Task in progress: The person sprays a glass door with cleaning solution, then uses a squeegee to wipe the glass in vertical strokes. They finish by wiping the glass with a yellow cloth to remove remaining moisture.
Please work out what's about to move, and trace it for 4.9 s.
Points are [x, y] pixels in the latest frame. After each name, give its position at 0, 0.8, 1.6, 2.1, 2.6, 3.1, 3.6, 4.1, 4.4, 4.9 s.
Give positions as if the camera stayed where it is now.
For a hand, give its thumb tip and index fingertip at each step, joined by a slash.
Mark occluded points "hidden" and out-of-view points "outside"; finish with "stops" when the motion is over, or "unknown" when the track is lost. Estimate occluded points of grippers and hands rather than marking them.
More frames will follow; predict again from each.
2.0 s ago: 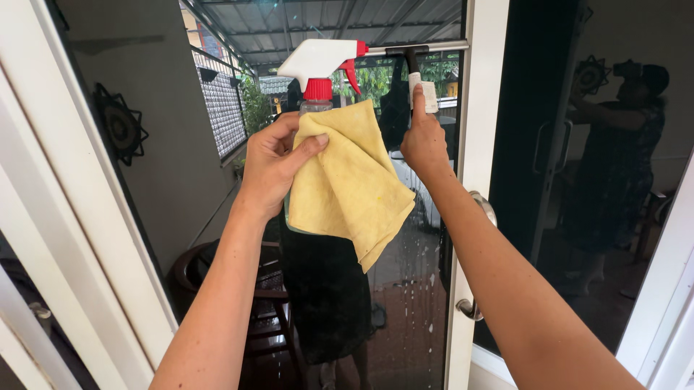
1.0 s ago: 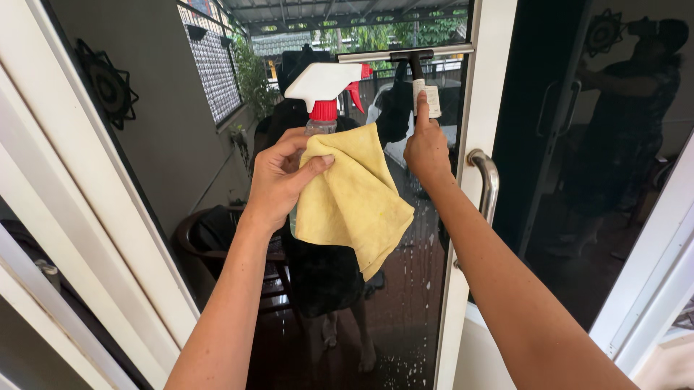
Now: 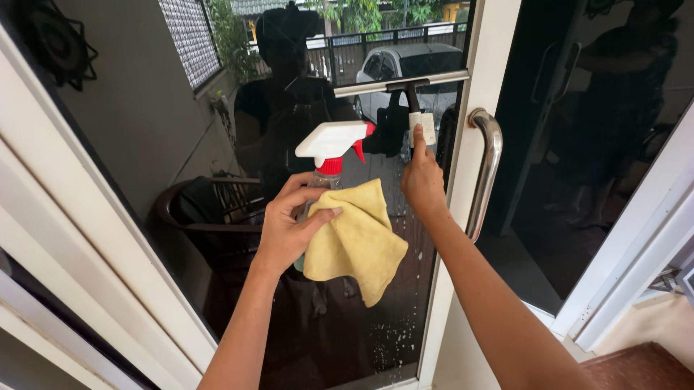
clear spray bottle with white and red trigger: [326, 181] [317, 234] [319, 266] [313, 272] [305, 265] [301, 275] [308, 291] [306, 311] [303, 324] [305, 346]
yellow cloth: [356, 238] [351, 283] [352, 310] [348, 315] [345, 309] [340, 316] [341, 330] [339, 345] [338, 356] [340, 374]
black-handled squeegee: [413, 104] [402, 166] [399, 200] [397, 218] [391, 159] [388, 184] [390, 213] [393, 229] [397, 237] [398, 260]
left hand: [337, 213]/[336, 198] [333, 263]/[330, 247] [335, 295]/[331, 277] [328, 300]/[325, 282] [320, 296]/[318, 274] [318, 305]/[315, 284] [323, 320]/[320, 299] [319, 339]/[317, 320] [320, 349]/[315, 331] [322, 371]/[318, 352]
right hand: [414, 166]/[422, 125] [400, 222]/[410, 187] [392, 255]/[405, 223] [395, 273]/[408, 241] [396, 218]/[403, 181] [386, 243]/[397, 207] [387, 269]/[398, 236] [388, 284]/[399, 255] [390, 293]/[405, 267] [391, 314]/[407, 291]

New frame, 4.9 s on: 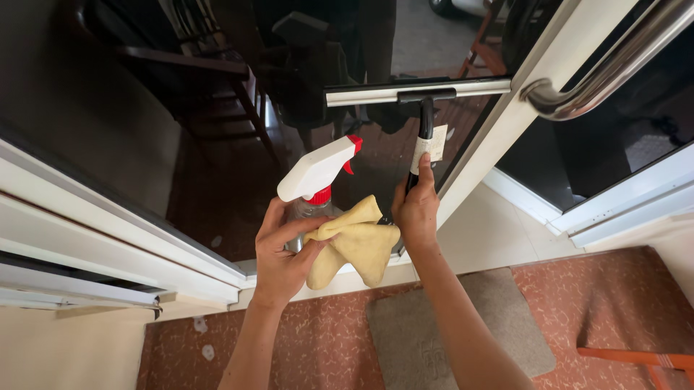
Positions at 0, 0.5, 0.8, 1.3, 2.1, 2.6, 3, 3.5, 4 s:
clear spray bottle with white and red trigger: [312, 210] [311, 223] [311, 230] [311, 237] [319, 243] [330, 247] [337, 251] [341, 256] [342, 259]
yellow cloth: [354, 241] [349, 248] [349, 254] [347, 257] [351, 258] [357, 257] [364, 260] [365, 264] [366, 267]
black-handled squeegee: [426, 120] [422, 139] [420, 146] [417, 158] [416, 171] [410, 183] [413, 190] [411, 199] [412, 202]
left hand: [332, 236]/[329, 218] [325, 248]/[326, 228] [324, 255]/[327, 236] [326, 258]/[325, 240] [332, 261]/[332, 247] [340, 263]/[340, 249] [349, 264]/[348, 253] [354, 269]/[352, 257] [354, 272]/[352, 261]
right hand: [404, 182]/[431, 158] [402, 192]/[425, 173] [401, 196]/[423, 180] [400, 204]/[420, 190] [401, 212]/[418, 202] [398, 219]/[413, 208] [401, 221]/[415, 214] [399, 227]/[411, 221] [399, 230]/[412, 224]

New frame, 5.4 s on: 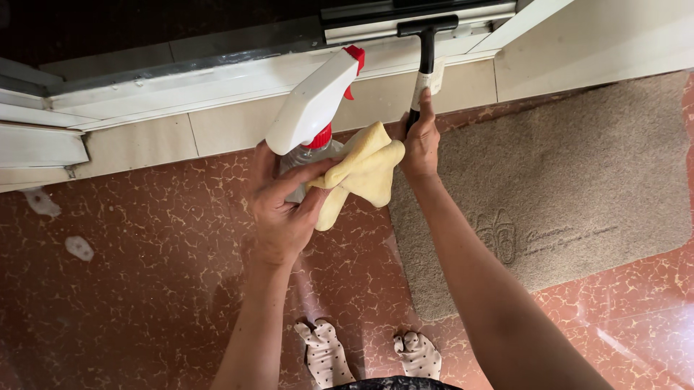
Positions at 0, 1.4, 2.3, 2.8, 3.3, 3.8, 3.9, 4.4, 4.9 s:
clear spray bottle with white and red trigger: [309, 155] [276, 169] [267, 174] [241, 154] [192, 90] hidden hidden hidden hidden
yellow cloth: [361, 171] [334, 175] [325, 178] [317, 149] [337, 101] hidden hidden hidden hidden
black-handled squeegee: [427, 54] [408, 82] [402, 86] [421, 145] [434, 133] [424, 127] [525, 55] hidden hidden
left hand: [338, 180]/[333, 158] [308, 185]/[298, 170] [303, 189]/[292, 176] [285, 164]/[274, 149] [277, 128]/[253, 92] unknown
right hand: [405, 114]/[429, 92] [390, 137]/[412, 119] [391, 144]/[408, 120] [405, 222]/[429, 182] [412, 249]/[451, 196] [405, 318]/[467, 225] [442, 308]/[484, 193] unknown

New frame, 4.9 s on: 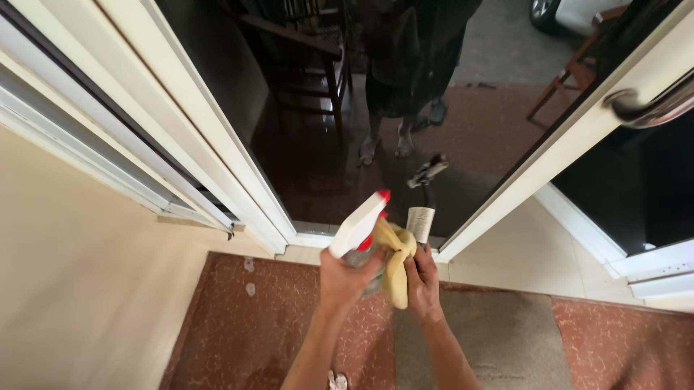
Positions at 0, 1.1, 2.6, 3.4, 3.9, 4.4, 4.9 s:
clear spray bottle with white and red trigger: [363, 256] [372, 249] [328, 224] [292, 107] outside outside hidden
yellow cloth: [395, 258] [443, 237] [377, 95] outside outside hidden hidden
black-handled squeegee: [427, 198] [386, 147] [346, 122] [292, 2] outside hidden hidden
left hand: [385, 253]/[374, 229] [374, 226]/[406, 191] [354, 198]/[358, 180] [305, 81]/[301, 34] outside unknown
right hand: [408, 256]/[401, 242] [443, 203]/[421, 190] [397, 83]/[412, 75] outside outside unknown

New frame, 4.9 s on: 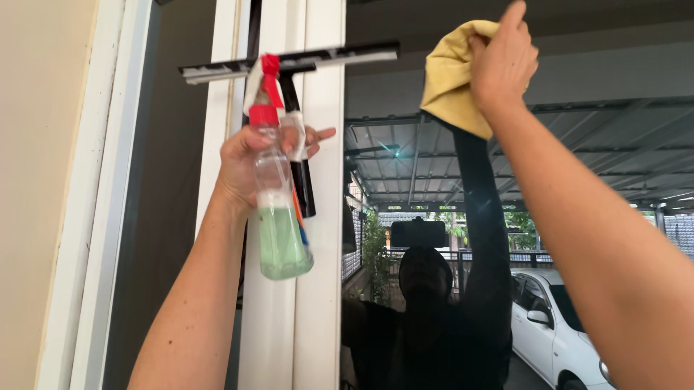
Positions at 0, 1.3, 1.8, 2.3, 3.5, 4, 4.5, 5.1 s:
clear spray bottle with white and red trigger: [276, 184] [296, 142] [268, 135] [268, 141] [315, 157] [311, 164] [302, 166] [325, 201]
yellow cloth: [455, 78] [444, 15] hidden hidden [620, 60] [533, 85] [393, 88] [492, 110]
black-handled squeegee: [291, 97] [310, 80] [289, 83] [290, 91] [336, 116] [332, 127] [321, 127] [344, 157]
left hand: [267, 142]/[280, 151] [288, 92]/[297, 107] [256, 89]/[270, 97] [261, 92]/[267, 106] [306, 102]/[313, 113] [298, 104]/[308, 121] [285, 103]/[301, 122] [313, 142]/[325, 154]
right hand: [468, 41]/[501, 18] [405, 20]/[415, 9] unknown

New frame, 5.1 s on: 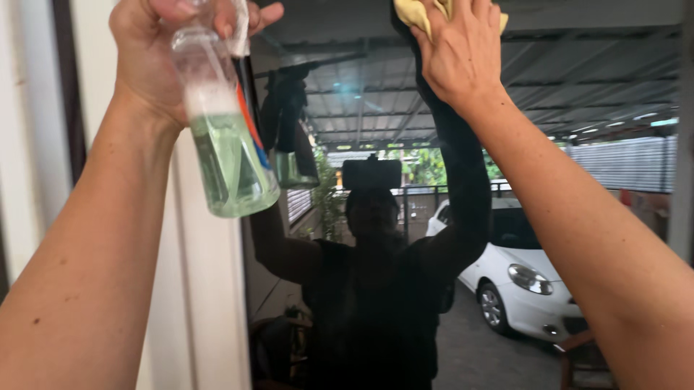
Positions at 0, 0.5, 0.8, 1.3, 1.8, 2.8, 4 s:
clear spray bottle with white and red trigger: [219, 117] [296, 121] [338, 115] [255, 128] [180, 132] [187, 192] [358, 252]
yellow cloth: [439, 13] [554, 24] [620, 25] [555, 80] [429, 69] [296, 112] [593, 145]
black-handled squeegee: [241, 46] [318, 42] [368, 39] [283, 47] [201, 48] [204, 95] [383, 155]
left hand: [183, 13]/[209, 38] [280, 36]/[296, 52] [325, 28]/[344, 47] [238, 42]/[254, 55] [158, 43]/[168, 48] [168, 107]/[187, 121] [355, 178]/[371, 196]
right hand: [423, 36]/[429, 3] [542, 51]/[560, 19] [603, 55]/[629, 23] [525, 88]/[560, 67] [397, 71]/[431, 46] [304, 147]/[286, 111] [567, 175]/[597, 151]

